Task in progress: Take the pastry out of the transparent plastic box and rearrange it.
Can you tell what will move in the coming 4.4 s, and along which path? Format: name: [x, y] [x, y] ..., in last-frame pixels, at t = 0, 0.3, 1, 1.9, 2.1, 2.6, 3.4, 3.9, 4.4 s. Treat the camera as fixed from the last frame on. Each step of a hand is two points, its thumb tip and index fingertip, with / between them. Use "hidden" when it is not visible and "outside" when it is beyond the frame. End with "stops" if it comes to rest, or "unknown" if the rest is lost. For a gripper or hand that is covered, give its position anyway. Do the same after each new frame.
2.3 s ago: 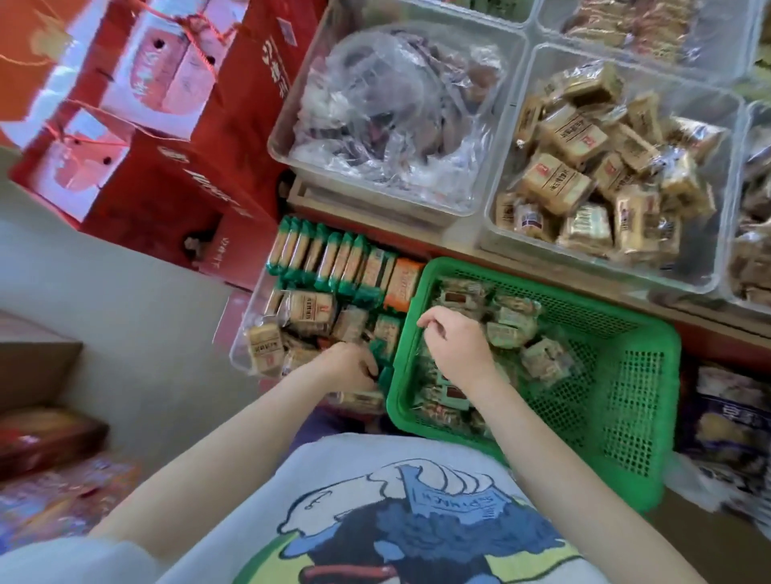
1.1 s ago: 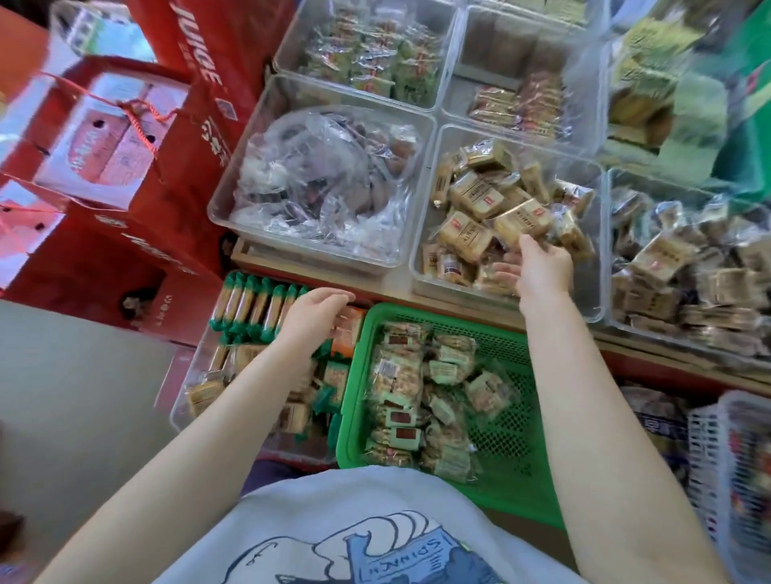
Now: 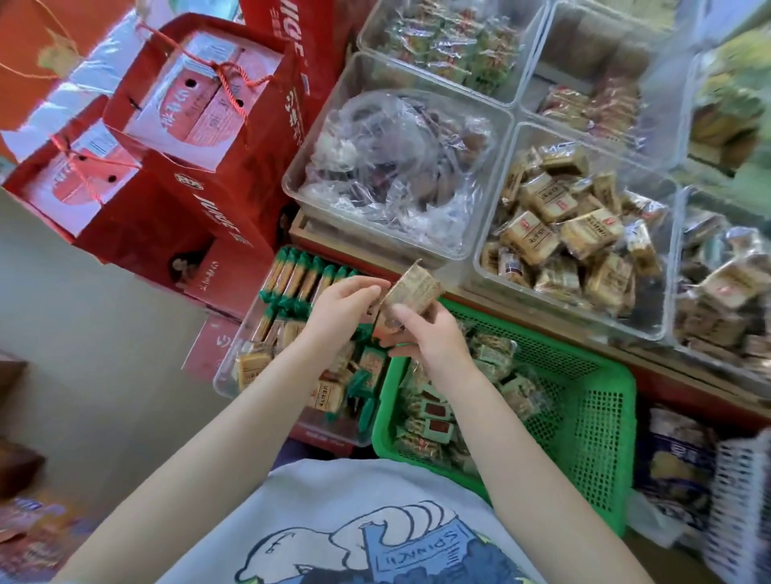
wrapped golden pastry: [408, 296] [578, 209] [591, 184] stops
wrapped golden pastry: [290, 335] [290, 335] [316, 337] [610, 227] [628, 222] [636, 211] stops
wrapped golden pastry: hidden hidden hidden hidden hidden hidden [371, 303] [590, 213] [577, 219]
left hand: [375, 289]/[389, 283] [393, 284]/[408, 282] [313, 349]/[313, 304] [460, 280]/[453, 231] [451, 297]/[446, 266] [351, 327]/[349, 309] [382, 332]/[366, 268] [439, 287]/[427, 230] [340, 323]/[341, 311]
right hand: [394, 305]/[398, 300] [569, 215]/[554, 228] [377, 354]/[369, 359] [619, 234]/[636, 216] [592, 232]/[632, 204] [552, 229]/[565, 212] [368, 309]/[371, 303] [546, 241]/[565, 207] [440, 292]/[429, 294]

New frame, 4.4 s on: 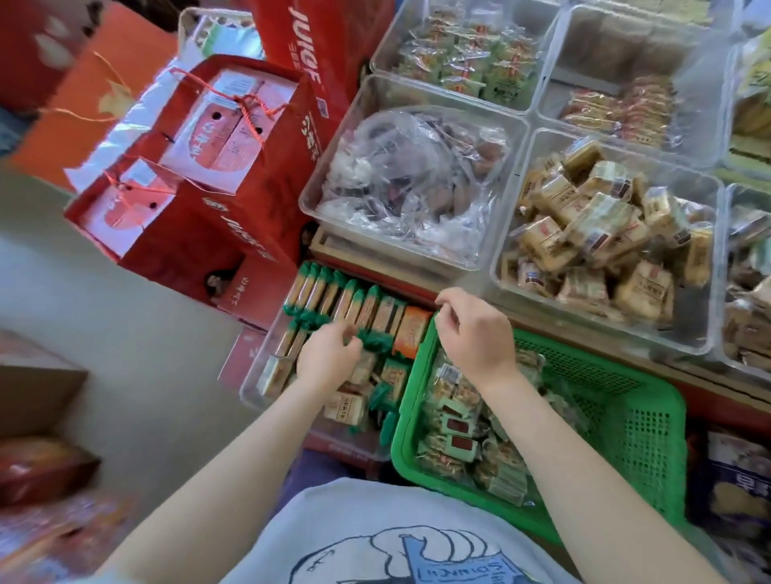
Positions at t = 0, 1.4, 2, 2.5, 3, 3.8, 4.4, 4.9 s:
wrapped golden pastry: hidden [601, 165] [550, 187] stops
wrapped golden pastry: [345, 407] [345, 407] [345, 407] [357, 406] [467, 288] [649, 246] stops
left hand: [354, 336]/[355, 325] [463, 263]/[447, 240] [366, 328]/[363, 321] [349, 416]/[350, 389] [448, 283]/[452, 298] [385, 321]/[376, 298] [375, 381]/[349, 349] [352, 358]/[361, 360]
right hand: [450, 304]/[439, 307] [604, 182]/[627, 149] [455, 293]/[446, 297] [427, 376]/[417, 381] [470, 305]/[481, 284] [519, 306]/[505, 301] [416, 375]/[407, 382] [419, 356]/[405, 362]

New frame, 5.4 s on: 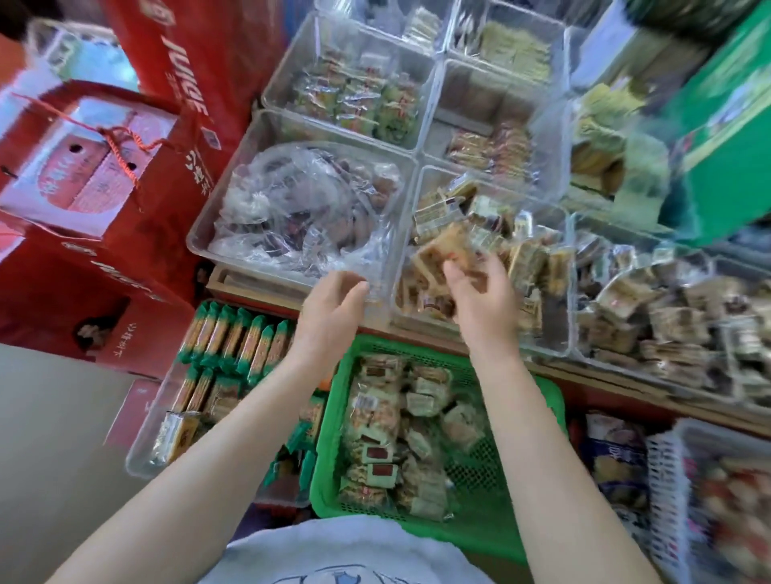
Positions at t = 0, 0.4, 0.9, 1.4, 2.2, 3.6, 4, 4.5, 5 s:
wrapped golden pastry: [443, 255] [516, 229] [510, 219] stops
wrapped golden pastry: [222, 403] [222, 403] hidden hidden [294, 375] [547, 251] stops
wrapped golden pastry: [176, 437] [176, 437] [176, 437] [176, 437] [176, 437] [176, 437] [159, 432] [245, 370] [583, 305]
left hand: [364, 282]/[365, 283] [388, 313]/[382, 276] [261, 415]/[249, 379] [241, 425]/[256, 387] [278, 368]/[283, 372] [304, 332]/[298, 302] [201, 443]/[186, 414] [219, 370]/[239, 361] [448, 311]/[449, 281]
right hand: [452, 260]/[460, 246] [483, 251]/[509, 227] [326, 413]/[319, 422] [309, 408]/[303, 420] [333, 359]/[320, 370] [377, 319]/[371, 307] [279, 438]/[278, 451] [275, 362]/[264, 369] [580, 308]/[604, 303]

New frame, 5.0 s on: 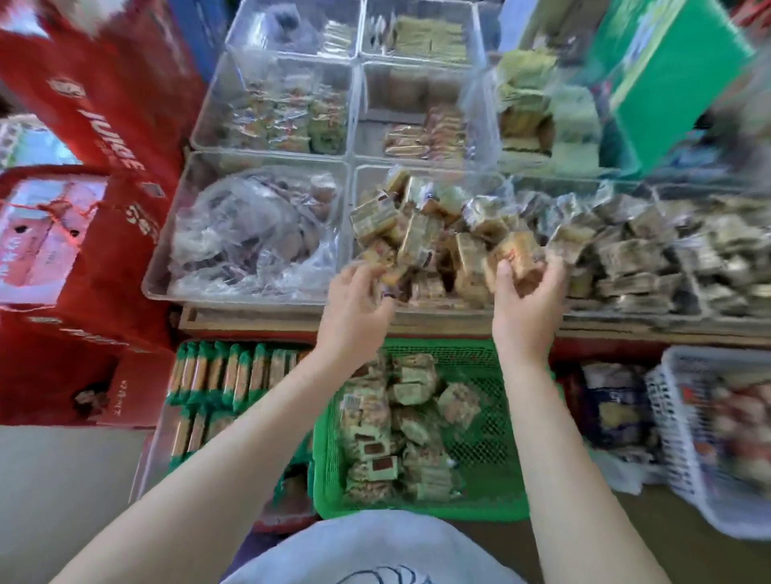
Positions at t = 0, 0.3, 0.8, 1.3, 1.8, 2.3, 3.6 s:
wrapped golden pastry: [419, 238] [423, 236] [430, 255] [430, 255] [430, 255] [430, 255] hidden
wrapped golden pastry: [516, 259] [513, 267] [502, 290] stops
wrapped golden pastry: hidden hidden hidden hidden hidden [236, 428] [417, 224]
left hand: [389, 295]/[385, 267] [428, 301]/[440, 251] [406, 329]/[410, 290] [269, 425]/[263, 419] [273, 496]/[269, 438] [230, 423]/[241, 427] [348, 317]/[346, 274]
right hand: [508, 262]/[532, 252] [513, 278]/[527, 247] [501, 300]/[513, 300] [350, 404]/[345, 415] [335, 405]/[331, 416] [308, 393]/[297, 404] [388, 248]/[392, 235]

